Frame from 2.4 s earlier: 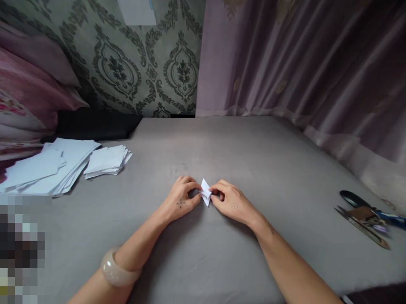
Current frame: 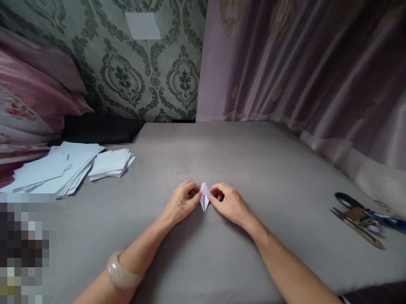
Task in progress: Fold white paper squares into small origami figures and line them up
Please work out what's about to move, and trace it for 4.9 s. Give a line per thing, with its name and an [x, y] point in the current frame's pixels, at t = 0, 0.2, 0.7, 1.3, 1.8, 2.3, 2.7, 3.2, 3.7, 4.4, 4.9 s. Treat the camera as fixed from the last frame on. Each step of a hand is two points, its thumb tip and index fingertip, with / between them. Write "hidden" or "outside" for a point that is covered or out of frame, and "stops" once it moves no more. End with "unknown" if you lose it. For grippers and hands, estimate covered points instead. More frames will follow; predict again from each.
white folded origami paper: [204, 197] [206, 189] [206, 180] [206, 191] [207, 195] [206, 192] [197, 181] [206, 184] [206, 183] [201, 179] [202, 179]
left hand: [200, 193]/[201, 194] [203, 190]/[203, 187] [201, 183]/[200, 181] [207, 192]/[205, 194] [209, 193]/[203, 186] [208, 187]/[208, 190] [197, 176]/[197, 177] [209, 182]/[209, 182] [209, 180]/[209, 181] [204, 178]/[203, 179] [205, 177]/[205, 177]
right hand: [211, 196]/[210, 195] [212, 189]/[212, 192] [216, 187]/[215, 188] [210, 191]/[208, 191] [211, 192]/[204, 191] [207, 191]/[210, 184] [207, 186]/[205, 186] [212, 182]/[211, 184] [210, 180]/[210, 186] [202, 176]/[204, 180] [203, 177]/[207, 182]

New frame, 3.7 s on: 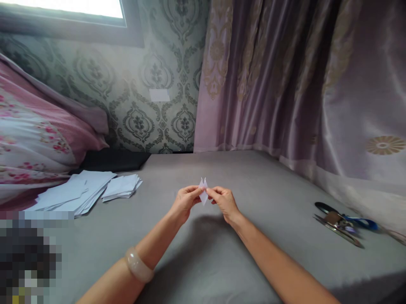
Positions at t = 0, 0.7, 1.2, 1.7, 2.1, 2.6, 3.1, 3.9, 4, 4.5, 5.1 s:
white folded origami paper: [204, 192] [199, 193] [200, 192] [198, 194] [199, 193] [200, 196] [199, 199] [199, 193] [199, 194] stops
left hand: [206, 187]/[206, 190] [202, 191]/[201, 193] [203, 189]/[203, 191] [203, 191]/[201, 196] [205, 194]/[201, 200] [203, 190]/[204, 198] [203, 191]/[203, 199] [199, 186]/[200, 196] [198, 186]/[199, 196] [201, 189]/[201, 197] [199, 193]/[199, 191]
right hand: [206, 188]/[207, 195] [201, 189]/[202, 194] [202, 189]/[205, 195] [202, 191]/[202, 189] [203, 190]/[202, 193] [209, 182]/[202, 188] [203, 187]/[205, 197] [202, 189]/[200, 193] [202, 189]/[201, 193] [203, 188]/[202, 192] [203, 193]/[205, 192]

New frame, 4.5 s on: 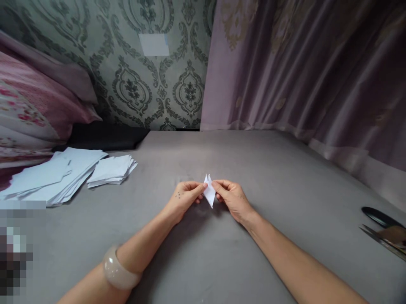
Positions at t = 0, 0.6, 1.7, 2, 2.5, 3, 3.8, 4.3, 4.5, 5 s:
left hand: [209, 184]/[208, 193] [205, 187]/[205, 184] [201, 194]/[203, 196] [202, 191]/[202, 196] [202, 191]/[201, 196] [201, 193]/[200, 196] [206, 204]/[205, 207] [208, 203]/[205, 206] [210, 204]/[207, 201] [209, 198]/[206, 198]
right hand: [211, 182]/[209, 185] [211, 187]/[213, 186] [213, 196]/[210, 199] [213, 193]/[211, 197] [212, 194]/[211, 197] [210, 196]/[212, 199] [222, 202]/[212, 206] [225, 197]/[216, 201] [223, 198]/[213, 200] [218, 201]/[205, 196]

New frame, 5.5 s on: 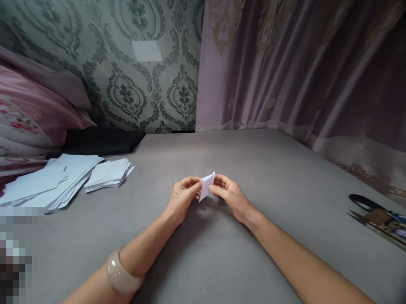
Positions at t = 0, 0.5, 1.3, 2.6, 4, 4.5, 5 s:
white folded origami paper: [206, 186] [209, 194] [205, 192] stops
left hand: [205, 183]/[204, 185] [205, 188]/[204, 194] [199, 200]/[204, 196] [202, 193]/[197, 198] [202, 205]/[205, 206] [203, 211]/[206, 207] [195, 198]/[203, 200]
right hand: [211, 186]/[209, 179] [212, 186]/[209, 187] [213, 197]/[208, 199] [211, 193]/[212, 197] [215, 194]/[212, 194] [216, 198]/[202, 191] [212, 194]/[210, 193]

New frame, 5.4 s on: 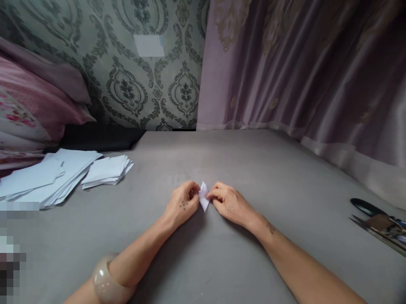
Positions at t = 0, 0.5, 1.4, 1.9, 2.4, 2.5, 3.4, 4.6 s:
left hand: [193, 196]/[199, 194] [201, 196]/[203, 198] [204, 199]/[205, 191] [194, 196]/[201, 187] [191, 188]/[195, 185] [190, 187]/[194, 184] [209, 192]/[208, 194] [205, 195]/[208, 194]
right hand: [216, 198]/[207, 201] [212, 199]/[208, 194] [213, 195]/[207, 193] [220, 189]/[216, 186] [220, 193]/[214, 188] [220, 194]/[214, 188] [221, 191]/[216, 184] [234, 172]/[233, 173]

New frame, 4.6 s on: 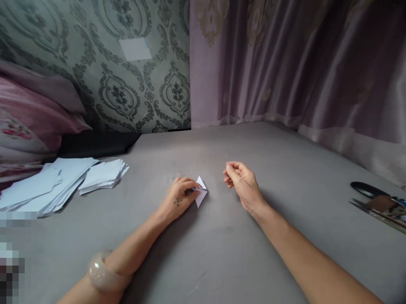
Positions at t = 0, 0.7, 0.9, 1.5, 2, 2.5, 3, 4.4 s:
white folded origami paper: [200, 192] [200, 191] [199, 191] [200, 192] [208, 191] [205, 196] stops
left hand: [200, 191]/[203, 190] [194, 189]/[202, 181] [191, 187]/[198, 180] [187, 179]/[190, 176] [186, 180]/[191, 175] [186, 185]/[193, 176] [200, 198]/[203, 190] [206, 192]/[209, 195]
right hand: [225, 165]/[226, 166] [224, 170]/[225, 171] [224, 173]/[224, 170] [205, 192]/[204, 195] [209, 188]/[207, 190] [212, 191]/[206, 195] [219, 191]/[211, 191] [206, 185]/[207, 193]

